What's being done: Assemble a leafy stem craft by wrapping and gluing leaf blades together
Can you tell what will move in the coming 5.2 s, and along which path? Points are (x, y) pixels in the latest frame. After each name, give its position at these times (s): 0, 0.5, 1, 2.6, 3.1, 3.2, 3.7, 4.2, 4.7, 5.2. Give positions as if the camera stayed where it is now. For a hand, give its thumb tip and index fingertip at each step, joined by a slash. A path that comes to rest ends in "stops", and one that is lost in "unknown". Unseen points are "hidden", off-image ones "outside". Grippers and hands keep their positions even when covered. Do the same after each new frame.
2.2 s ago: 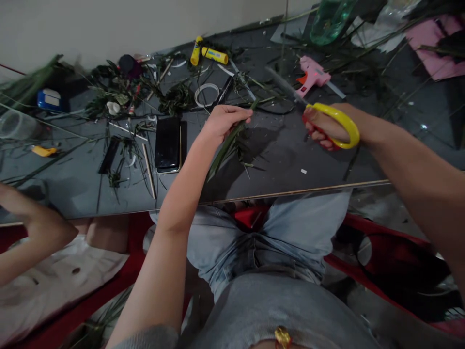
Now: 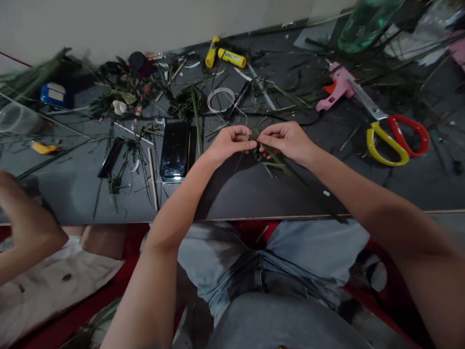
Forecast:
pink hot glue gun: (340, 84) (340, 84) (340, 84) (327, 50) (301, 83) (304, 84) (320, 71) (315, 83) (315, 81) (347, 68)
leafy wire stem craft: (259, 147) (258, 148) (259, 152) (253, 147) (252, 144) (253, 144) (257, 139) (271, 137) stops
left hand: (260, 148)/(253, 142) (263, 145)/(262, 138) (261, 149)/(263, 141) (254, 135)/(254, 128) (255, 131)/(254, 133) (253, 132)/(251, 133) (264, 122)/(253, 110) (300, 106)/(291, 111) (302, 109)/(289, 112) (251, 76)/(237, 80)
right hand: (249, 142)/(257, 144) (254, 144)/(263, 151) (255, 147)/(263, 152) (324, 89)/(323, 80) (306, 108)/(307, 90) (302, 110)/(307, 92) (299, 85)/(313, 97) (300, 92)/(306, 104) (304, 91)/(304, 112) (343, 82)/(324, 96)

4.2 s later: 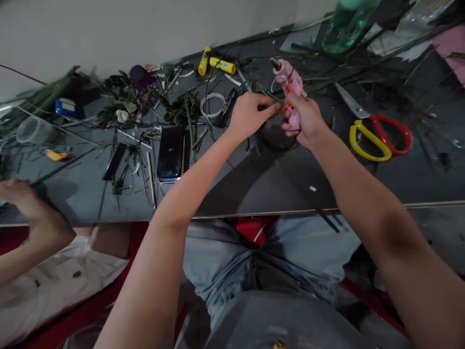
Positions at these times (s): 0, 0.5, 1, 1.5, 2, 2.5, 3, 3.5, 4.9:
pink hot glue gun: (291, 84) (291, 83) (316, 70) (314, 73) (286, 91) (270, 108) (269, 111) (271, 111) (275, 107)
leafy wire stem craft: (253, 139) (253, 139) (253, 139) (253, 136) (234, 144) (228, 143) stops
left hand: (282, 107)/(275, 111) (282, 109)/(274, 112) (238, 81)/(226, 85) (253, 127)/(250, 127) (242, 142)/(238, 136) (245, 142)/(241, 136) (244, 137)/(242, 132) (242, 137)/(242, 132) (238, 141)/(238, 133)
right hand: (278, 94)/(287, 105) (281, 93)/(283, 111) (307, 84)/(299, 96) (296, 84)/(299, 98) (271, 113)/(285, 109) (271, 123)/(283, 119) (273, 127)/(285, 118) (273, 127)/(287, 118) (274, 127)/(283, 117)

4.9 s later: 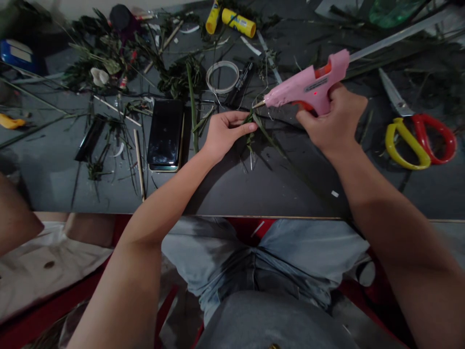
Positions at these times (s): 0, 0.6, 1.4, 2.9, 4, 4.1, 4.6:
pink hot glue gun: (311, 87) (326, 70) stops
leafy wire stem craft: (252, 126) (236, 115) (242, 123) (256, 129) (260, 132) stops
left hand: (257, 127)/(254, 118) (240, 106)/(235, 105) (249, 117)/(243, 109) (264, 136)/(257, 121) (266, 139)/(260, 122) stops
right hand: (297, 115)/(311, 103) (305, 97)/(313, 84) (300, 118)/(295, 111) (250, 122)/(258, 127) (250, 125)/(259, 130) stops

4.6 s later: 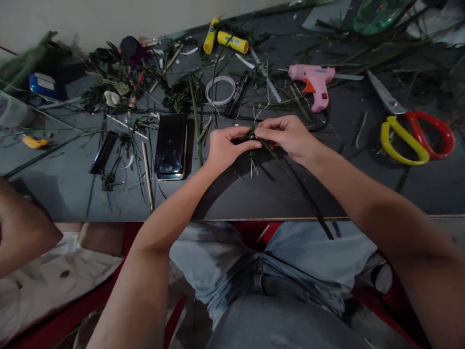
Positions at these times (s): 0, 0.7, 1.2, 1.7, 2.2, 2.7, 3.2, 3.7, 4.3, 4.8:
left hand: (264, 146)/(256, 133) (256, 125)/(255, 134) (252, 123)/(253, 126) (250, 122)/(250, 128) (251, 121)/(250, 128) (252, 124)/(253, 125) (256, 129)/(256, 131) stops
right hand: (245, 132)/(256, 137) (247, 134)/(261, 136) (248, 130)/(256, 137) (247, 137)/(257, 141) (249, 137)/(258, 141) (245, 129)/(256, 138) (248, 135)/(257, 138) stops

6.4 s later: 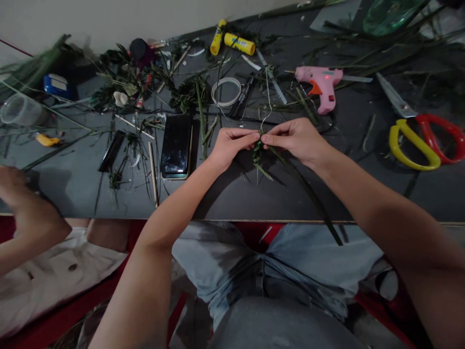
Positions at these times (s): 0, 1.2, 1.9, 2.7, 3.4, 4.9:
leafy wire stem craft: (259, 146) (257, 140) (258, 142) (257, 143) (258, 146) (247, 159)
left hand: (262, 133)/(260, 135) (258, 128)/(261, 128) (256, 127)/(258, 128) (262, 132)/(263, 129) (262, 132)/(259, 132) (230, 171)/(239, 181)
right hand: (252, 138)/(262, 143) (255, 127)/(265, 134) (251, 145)/(263, 139) (254, 135)/(261, 138) (252, 143)/(264, 141) (298, 149)/(291, 151)

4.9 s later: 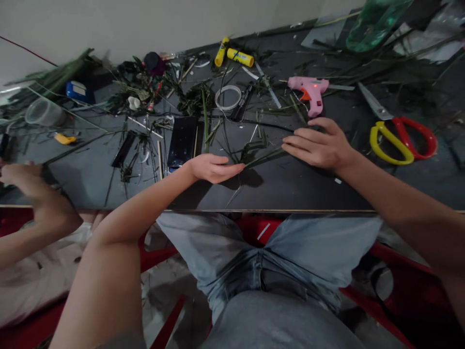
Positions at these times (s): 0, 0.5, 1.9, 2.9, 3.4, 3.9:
pink hot glue gun: (310, 90) (310, 90) (308, 87) (295, 122) (295, 124) (295, 126)
left hand: (230, 166)/(239, 176) (240, 168)/(241, 161) (246, 179)/(245, 175) (242, 177)/(246, 167) stops
right hand: (289, 145)/(283, 147) (288, 167)/(280, 169) (298, 86)/(307, 89) (293, 131)/(299, 125) unknown

